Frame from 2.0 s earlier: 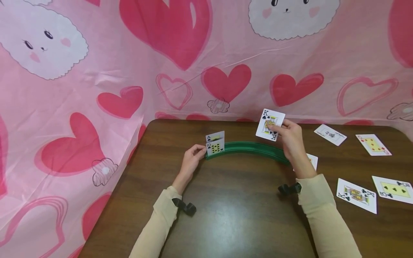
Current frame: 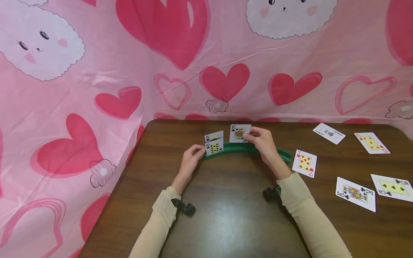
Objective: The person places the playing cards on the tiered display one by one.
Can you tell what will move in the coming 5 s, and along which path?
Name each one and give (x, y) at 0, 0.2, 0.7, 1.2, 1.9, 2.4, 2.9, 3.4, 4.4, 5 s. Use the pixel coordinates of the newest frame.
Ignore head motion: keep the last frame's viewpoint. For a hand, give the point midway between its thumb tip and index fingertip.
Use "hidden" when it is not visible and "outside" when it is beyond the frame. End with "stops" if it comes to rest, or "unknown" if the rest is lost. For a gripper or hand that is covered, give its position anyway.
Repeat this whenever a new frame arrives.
king of clubs playing card: (356, 194) (356, 194) (356, 194) (356, 194) (356, 194) (356, 194) (356, 194) (356, 194) (356, 194) (360, 175)
right hand: (244, 132) (243, 132) (242, 133) (241, 134) (242, 134) (243, 134) (244, 134) (265, 128) (334, 161) unknown

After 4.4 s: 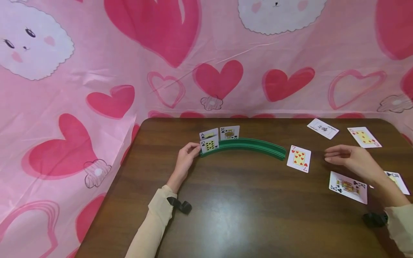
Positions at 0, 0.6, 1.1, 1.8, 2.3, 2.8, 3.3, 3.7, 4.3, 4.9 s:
king of clubs playing card: (348, 187) (352, 169) (355, 153) (336, 138) (327, 135) (317, 133) (309, 130) (304, 129) (295, 130) (278, 128)

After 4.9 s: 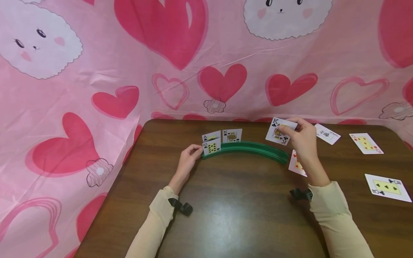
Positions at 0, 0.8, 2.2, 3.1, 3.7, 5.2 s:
king of clubs playing card: (281, 132) (259, 130) (235, 141) (233, 143) stops
right hand: (282, 123) (261, 121) (239, 136) (235, 139) (233, 141) (238, 139)

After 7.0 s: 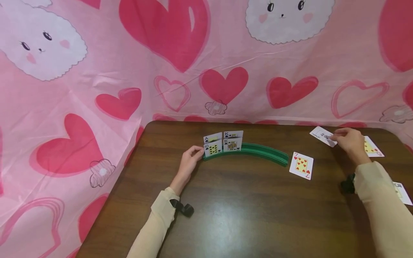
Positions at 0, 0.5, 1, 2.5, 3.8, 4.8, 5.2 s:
joker playing card: (325, 136) (324, 136) (328, 141) (323, 133) (286, 135) (271, 139) (268, 139)
right hand: (338, 134) (334, 135) (335, 146) (325, 126) (288, 130) (273, 135) (269, 135)

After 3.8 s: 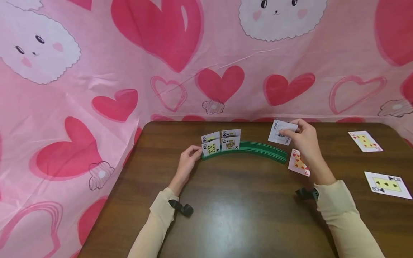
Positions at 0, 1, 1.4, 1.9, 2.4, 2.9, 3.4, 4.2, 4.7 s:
joker playing card: (283, 133) (268, 137) (265, 137) (261, 138) (257, 136) (255, 137) stops
right hand: (286, 127) (270, 133) (266, 133) (264, 133) (259, 131) (258, 132) (255, 136) (270, 134) (295, 138)

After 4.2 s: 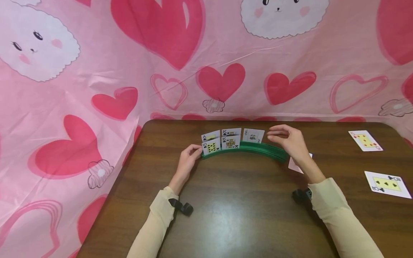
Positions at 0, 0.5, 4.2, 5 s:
three of clubs playing card: (388, 184) (388, 184) hidden (351, 138)
right hand: (271, 133) (296, 137) unknown

